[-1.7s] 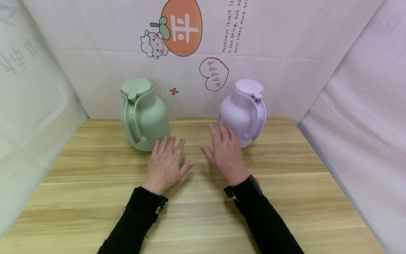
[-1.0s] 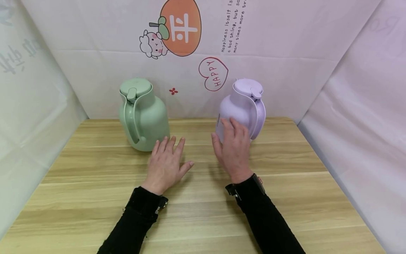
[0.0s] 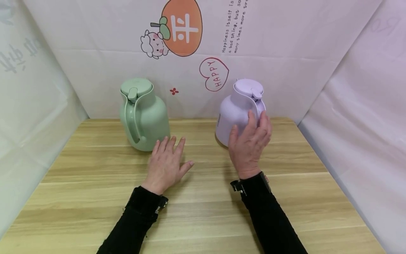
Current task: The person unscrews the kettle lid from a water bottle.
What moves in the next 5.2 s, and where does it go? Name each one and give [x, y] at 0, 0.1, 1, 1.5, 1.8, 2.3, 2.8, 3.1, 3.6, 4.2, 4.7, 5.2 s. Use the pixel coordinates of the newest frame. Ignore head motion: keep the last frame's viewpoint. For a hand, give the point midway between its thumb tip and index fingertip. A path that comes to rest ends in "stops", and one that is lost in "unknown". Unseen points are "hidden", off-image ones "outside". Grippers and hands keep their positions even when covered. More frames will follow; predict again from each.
purple kettle: [240, 116] [240, 116] [240, 116] [240, 116] [241, 117] [240, 118] [239, 121] [235, 122] [232, 124] [228, 127] [222, 130] [217, 133]
purple kettle lid: [249, 87] [249, 87] [249, 87] [249, 87] [249, 88] [249, 89] [246, 91] [242, 93] [238, 96] [233, 98] [226, 101] [220, 103]
right hand: [248, 119] [249, 119] [260, 119] [262, 118] [258, 120] [252, 120] [246, 123] [242, 126] [238, 130] [233, 134] [230, 137] [225, 141]

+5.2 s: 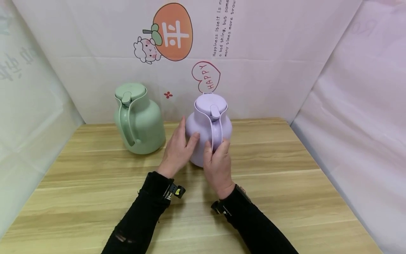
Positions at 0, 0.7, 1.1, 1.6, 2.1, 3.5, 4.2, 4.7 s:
purple kettle: [209, 133] [205, 136] [203, 137] [202, 138] stops
purple kettle lid: [211, 104] [206, 107] [203, 109] stops
left hand: [195, 123] [192, 127] [190, 129] [189, 130] [188, 132] [184, 122] [206, 107] [213, 114]
right hand: [216, 140] [211, 145] [208, 147] [206, 149] [206, 151] stops

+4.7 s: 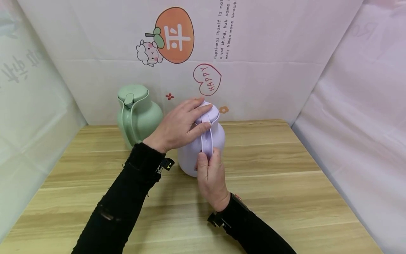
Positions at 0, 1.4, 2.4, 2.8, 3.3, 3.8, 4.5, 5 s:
left hand: [214, 115] [219, 117] [221, 119] [223, 117] [223, 117] [218, 118] [220, 113] [221, 113]

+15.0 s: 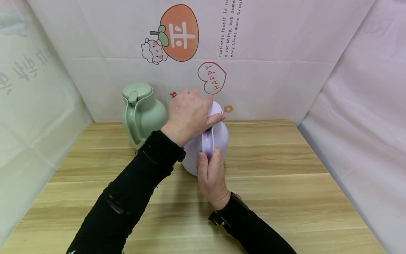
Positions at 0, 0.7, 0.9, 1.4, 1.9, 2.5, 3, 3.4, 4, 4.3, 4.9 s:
left hand: [219, 114] [218, 105] [216, 109] [218, 110] [219, 111] [220, 111] [220, 112] [221, 111] [221, 112] [220, 113] [220, 107]

